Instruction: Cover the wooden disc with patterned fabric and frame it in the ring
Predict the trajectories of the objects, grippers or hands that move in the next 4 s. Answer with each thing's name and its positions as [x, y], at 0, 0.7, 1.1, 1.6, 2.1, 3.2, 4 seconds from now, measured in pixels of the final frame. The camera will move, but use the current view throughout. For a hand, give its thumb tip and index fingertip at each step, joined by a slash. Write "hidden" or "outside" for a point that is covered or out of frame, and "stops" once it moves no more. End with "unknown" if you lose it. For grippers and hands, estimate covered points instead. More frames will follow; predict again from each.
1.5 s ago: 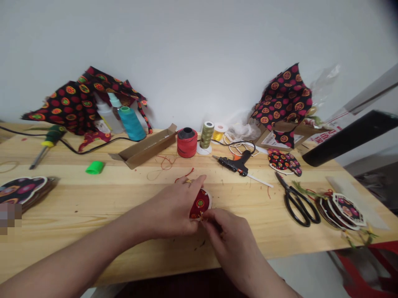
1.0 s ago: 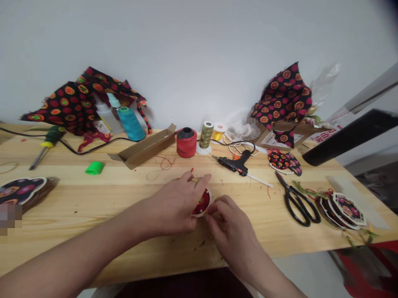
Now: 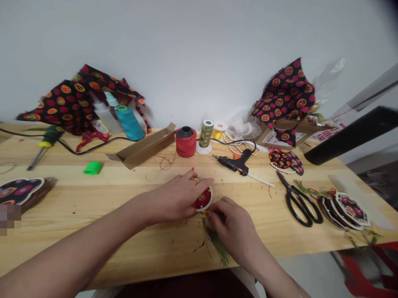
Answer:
left hand: [192, 205]/[212, 185] [195, 199]/[205, 200] [199, 200]/[203, 184] [199, 201]/[201, 183] [200, 203]/[203, 196] [199, 206]/[205, 210] [197, 212]/[203, 210]

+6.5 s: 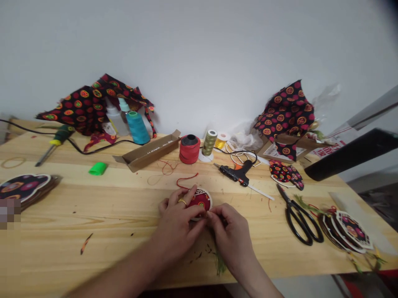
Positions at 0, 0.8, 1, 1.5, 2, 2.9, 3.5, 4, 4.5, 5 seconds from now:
green grassy sprig: [220, 260] [219, 262] [220, 263] [219, 263] [216, 253] [201, 249] [191, 247] stops
right hand: [211, 211]/[205, 217] [207, 215]/[202, 220] [208, 214]/[204, 221] [211, 213]/[206, 218] [215, 226]/[212, 229] [193, 249]/[190, 258] [212, 213]/[204, 218] [262, 177]/[260, 183] [259, 167]/[261, 161] [263, 169]/[265, 162]

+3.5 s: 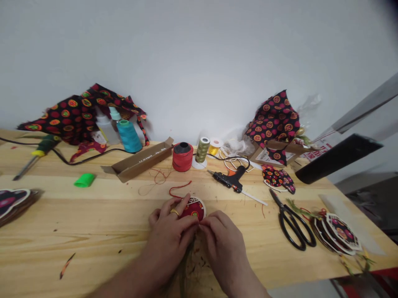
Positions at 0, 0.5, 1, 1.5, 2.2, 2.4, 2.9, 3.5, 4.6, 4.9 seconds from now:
vase-shaped wooden cutout frame: hidden hidden hidden hidden hidden [260, 157] [270, 190] [276, 191] stops
right hand: [206, 223]/[198, 228] [255, 183]/[253, 189] [253, 173]/[255, 167] [257, 175]/[258, 168] [259, 172]/[262, 166] [258, 167]/[260, 161] [277, 188]/[275, 192] [294, 225]/[293, 214] unknown

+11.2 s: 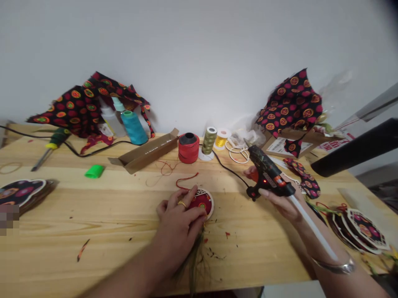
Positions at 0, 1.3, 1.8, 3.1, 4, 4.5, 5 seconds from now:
black hot glue gun: [266, 172] [242, 187] [223, 202] [248, 219] [247, 220] [247, 218] [243, 197]
right hand: [260, 189]/[254, 175] [226, 199]/[228, 192] [214, 210]/[216, 204] [237, 230]/[248, 223] [236, 230]/[249, 224] [234, 227]/[245, 222] [246, 193]/[244, 192]

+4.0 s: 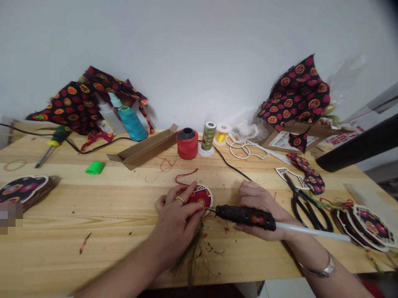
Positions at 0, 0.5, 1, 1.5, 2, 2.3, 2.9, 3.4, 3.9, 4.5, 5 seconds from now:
black hot glue gun: [246, 216] [245, 214] [242, 193] [245, 180] [250, 180] stops
right hand: [234, 227]/[248, 221] [233, 223]/[244, 218] [246, 189]/[243, 188] [252, 180]/[241, 173] [209, 202]/[204, 206] [208, 202]/[204, 206] [205, 205]/[204, 209] [208, 198]/[208, 209] [206, 205]/[203, 208] [208, 204]/[207, 212] [211, 206]/[208, 212]

